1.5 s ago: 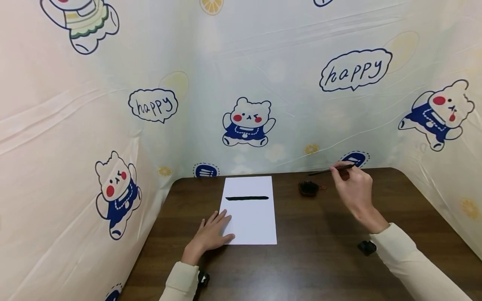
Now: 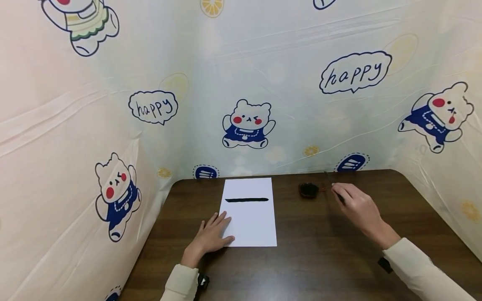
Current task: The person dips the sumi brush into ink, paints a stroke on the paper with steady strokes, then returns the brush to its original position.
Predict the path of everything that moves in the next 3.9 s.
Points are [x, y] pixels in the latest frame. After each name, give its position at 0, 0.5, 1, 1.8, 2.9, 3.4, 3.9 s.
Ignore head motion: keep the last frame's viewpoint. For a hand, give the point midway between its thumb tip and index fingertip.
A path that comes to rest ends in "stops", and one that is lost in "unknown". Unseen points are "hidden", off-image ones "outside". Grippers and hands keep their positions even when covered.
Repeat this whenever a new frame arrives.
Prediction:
dark sumi ink brush: [334, 187] [330, 192] [327, 196] [324, 207] stops
right hand: [326, 191] [326, 199] [323, 207] [318, 215] [320, 219] [320, 220] unknown

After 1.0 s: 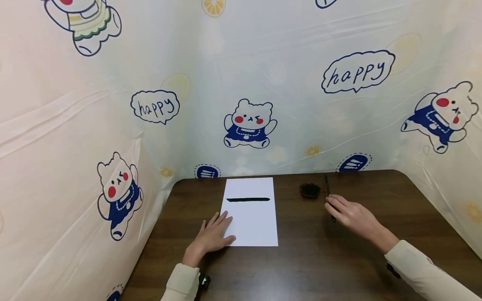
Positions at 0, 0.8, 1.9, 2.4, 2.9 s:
dark sumi ink brush: [329, 196] [325, 207] stops
right hand: [324, 207] [319, 215] [322, 219] [321, 221] unknown

